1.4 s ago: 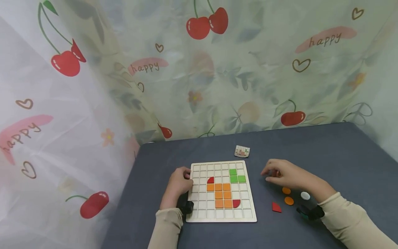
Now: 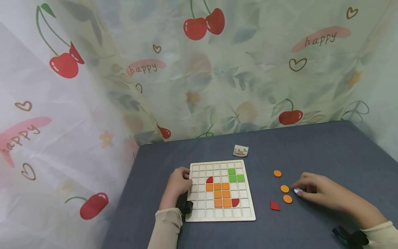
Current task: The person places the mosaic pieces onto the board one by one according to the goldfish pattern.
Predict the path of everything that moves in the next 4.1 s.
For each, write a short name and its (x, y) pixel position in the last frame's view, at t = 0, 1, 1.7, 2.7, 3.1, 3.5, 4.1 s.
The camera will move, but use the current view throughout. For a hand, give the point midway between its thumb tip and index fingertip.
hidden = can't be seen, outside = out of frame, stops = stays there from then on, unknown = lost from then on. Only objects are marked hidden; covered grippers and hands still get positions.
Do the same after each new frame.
white round eye piece: (298, 191) (266, 186) (229, 186) (210, 195) stops
right hand: (290, 188) (260, 186) (227, 186) (209, 195) (209, 194) (221, 183) (259, 189)

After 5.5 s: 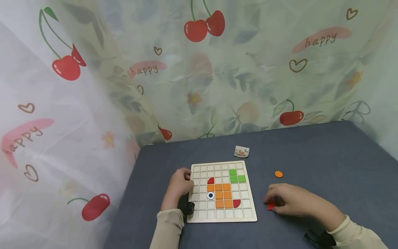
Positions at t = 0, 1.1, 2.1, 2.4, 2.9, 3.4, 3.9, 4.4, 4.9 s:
red quarter-circle piece: (271, 206) (214, 200) (212, 203) stops
right hand: (265, 204) (214, 199) (212, 203) (212, 204) (231, 183) (265, 166) (273, 173) (274, 174) (267, 170)

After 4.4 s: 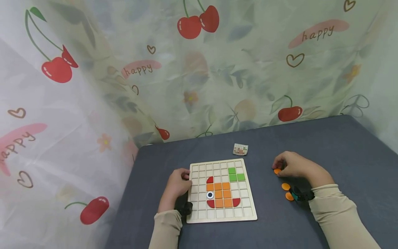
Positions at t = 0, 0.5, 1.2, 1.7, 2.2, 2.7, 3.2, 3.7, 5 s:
orange round piece: (277, 171) (271, 169) (230, 182) (205, 203) (202, 204) stops
right hand: (273, 172) (266, 168) (227, 182) (204, 201) (202, 205) (202, 204) (209, 199) (250, 188) (282, 188)

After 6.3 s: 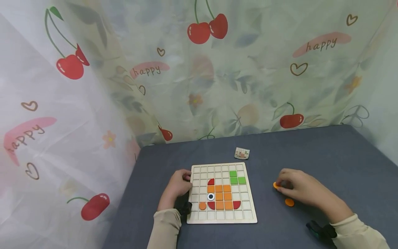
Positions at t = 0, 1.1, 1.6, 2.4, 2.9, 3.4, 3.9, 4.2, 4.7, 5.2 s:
orange round piece: (277, 185) (226, 186) (204, 192) (196, 197) stops
right hand: (274, 187) (221, 189) (203, 193) (197, 197) (195, 198) (202, 193) (238, 190) (260, 191) (279, 199) (283, 204)

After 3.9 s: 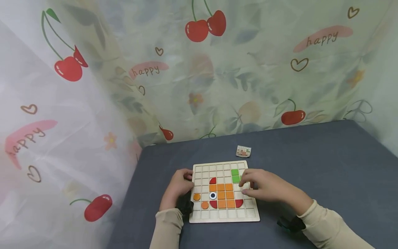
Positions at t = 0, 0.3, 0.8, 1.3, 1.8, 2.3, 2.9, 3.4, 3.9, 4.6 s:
orange round piece: (292, 200) (292, 200) (292, 200) (292, 201) (292, 200) (289, 200) (280, 195) (265, 192) (249, 188) (212, 181)
right hand: (240, 188) (262, 190) (281, 197) (286, 202) (287, 200) (284, 199) (274, 194) (260, 192) (246, 189) (210, 180)

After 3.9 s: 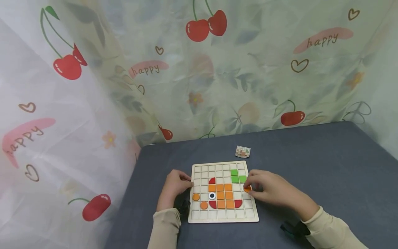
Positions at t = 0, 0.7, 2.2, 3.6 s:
orange round piece: (248, 189) (212, 181) (196, 182) (197, 181)
left hand: (193, 180) (193, 180) (192, 178) (193, 166)
right hand: (245, 189) (209, 180) (196, 179) (281, 146)

